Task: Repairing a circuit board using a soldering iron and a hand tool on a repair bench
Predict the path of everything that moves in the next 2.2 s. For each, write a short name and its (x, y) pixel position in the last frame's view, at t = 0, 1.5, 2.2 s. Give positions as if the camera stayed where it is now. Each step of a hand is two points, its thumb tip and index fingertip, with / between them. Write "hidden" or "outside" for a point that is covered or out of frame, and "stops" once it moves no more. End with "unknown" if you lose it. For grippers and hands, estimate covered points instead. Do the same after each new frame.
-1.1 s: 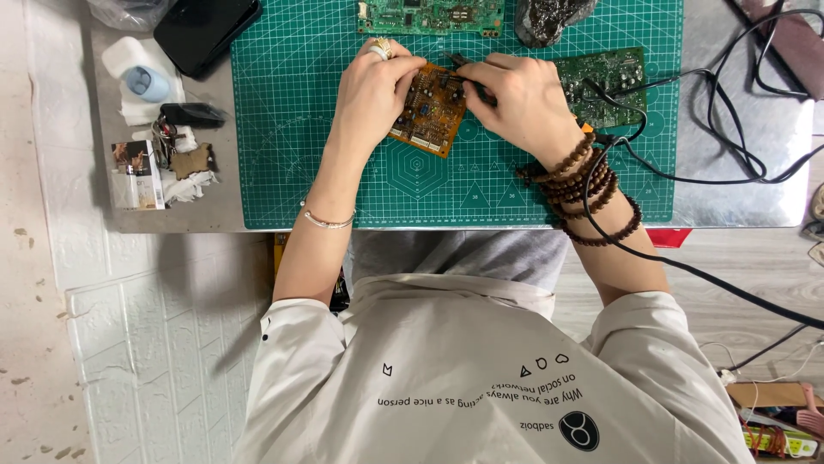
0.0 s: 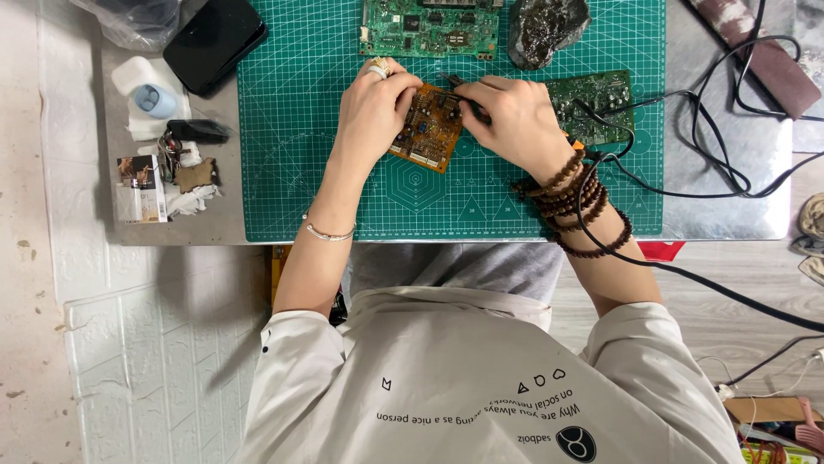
small black hand tool: (470, 99) (468, 93) (454, 84)
left hand: (411, 87)/(415, 83) (437, 94)/(438, 88) (435, 92)/(436, 76)

